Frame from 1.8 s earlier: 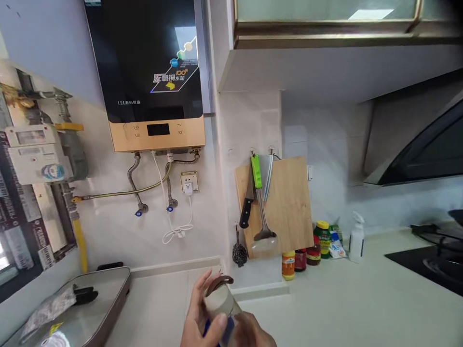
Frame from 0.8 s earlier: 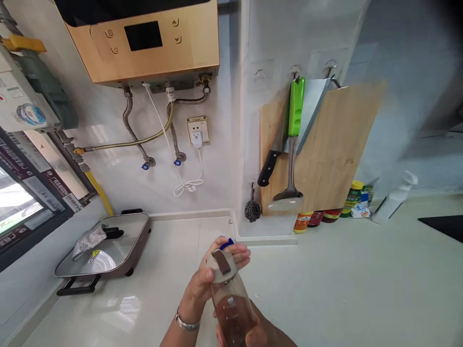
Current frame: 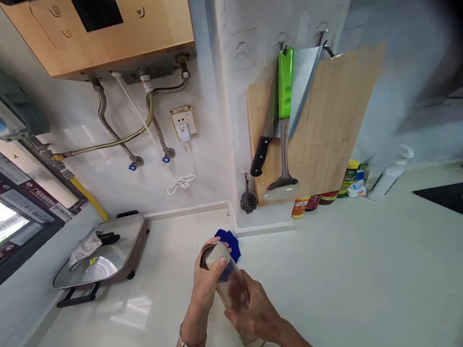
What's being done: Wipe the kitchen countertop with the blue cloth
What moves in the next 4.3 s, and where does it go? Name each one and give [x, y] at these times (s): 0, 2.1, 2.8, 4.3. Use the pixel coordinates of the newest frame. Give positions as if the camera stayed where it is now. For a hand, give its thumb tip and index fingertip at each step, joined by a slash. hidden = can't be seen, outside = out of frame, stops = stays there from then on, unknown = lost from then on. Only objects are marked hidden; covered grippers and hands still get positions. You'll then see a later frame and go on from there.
translucent water bottle with beige lid: [228, 279] [209, 206] stops
blue cloth: [229, 246] [229, 246] [242, 327] [212, 328]
left hand: [224, 258]/[218, 241] [215, 221]/[203, 214] [253, 313]/[249, 286] [215, 304]/[203, 285]
right hand: [229, 317]/[234, 289] [278, 283]/[276, 265] [286, 289]/[279, 276] [303, 333]/[282, 296]

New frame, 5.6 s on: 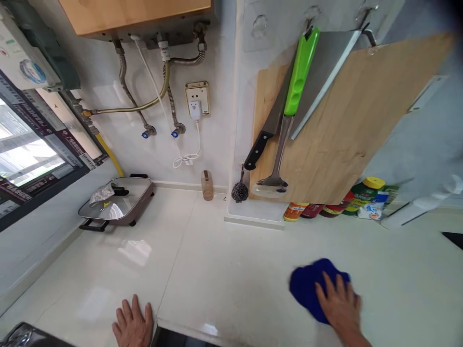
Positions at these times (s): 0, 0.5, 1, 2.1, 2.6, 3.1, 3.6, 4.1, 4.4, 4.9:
blue cloth: [320, 289] [277, 261] [202, 235] [196, 304] [319, 345] [268, 341] [182, 313] [243, 328] outside [342, 306]
left hand: [144, 306]/[133, 298] [145, 311]/[133, 301] [146, 310]/[134, 300] [151, 306]/[137, 297] [150, 307]/[136, 298] outside/[148, 343] outside/[149, 340] outside/[148, 334] outside/[149, 334] outside/[149, 340]
right hand: [316, 288]/[322, 271] [271, 254]/[280, 245] [199, 235]/[201, 222] [192, 315]/[183, 301] [315, 343]/[306, 318] [264, 340]/[263, 314] [170, 323]/[174, 298] outside/[230, 320] outside/[294, 333] [334, 306]/[327, 280]

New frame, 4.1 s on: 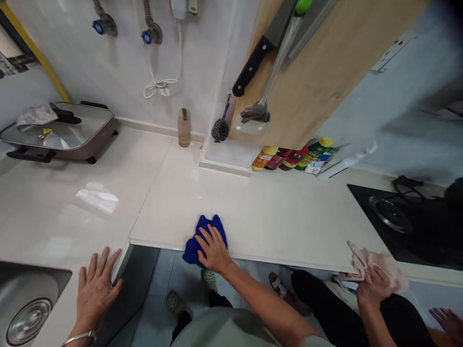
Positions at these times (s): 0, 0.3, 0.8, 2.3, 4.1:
blue cloth: [205, 241] [251, 246] [278, 223] [125, 232] outside
left hand: [117, 274]/[117, 253] [118, 273]/[118, 252] [114, 286]/[119, 256] outside unknown
right hand: [198, 253]/[195, 237] [249, 256]/[242, 241] [271, 225]/[270, 210] [116, 237]/[115, 223] outside

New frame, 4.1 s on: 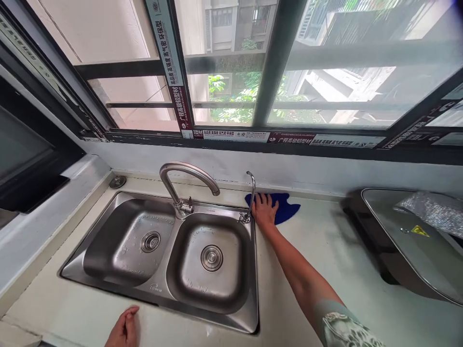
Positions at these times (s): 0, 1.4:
blue cloth: [273, 207] [268, 269]
right hand: [256, 202]/[258, 195] [256, 278]/[248, 262]

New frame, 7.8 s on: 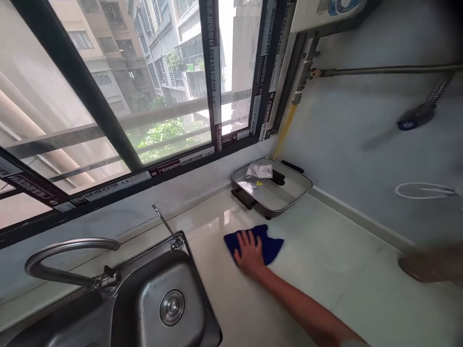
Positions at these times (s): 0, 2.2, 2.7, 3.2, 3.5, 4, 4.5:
blue cloth: [253, 247] [324, 249] [251, 274] outside [288, 334] [231, 286] outside
right hand: [236, 251]/[238, 235] [299, 240]/[303, 229] [232, 274]/[235, 256] outside [274, 340]/[260, 313] [216, 290]/[215, 270] outside

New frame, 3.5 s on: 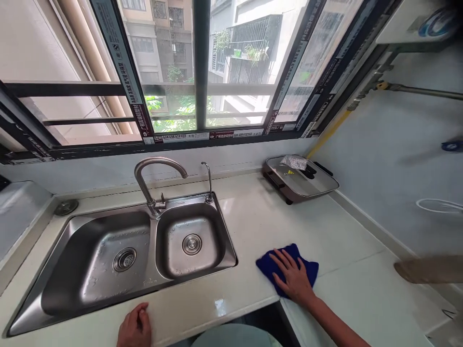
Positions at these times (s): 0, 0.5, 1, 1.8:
blue cloth: [287, 270] [249, 234] [245, 285] [144, 329]
left hand: [141, 311]/[146, 306] [143, 311]/[147, 305] [145, 312]/[150, 305] [139, 326]/[140, 309]
right hand: [274, 273]/[268, 255] [236, 233]/[237, 221] [236, 295]/[228, 273] [176, 308]/[165, 300]

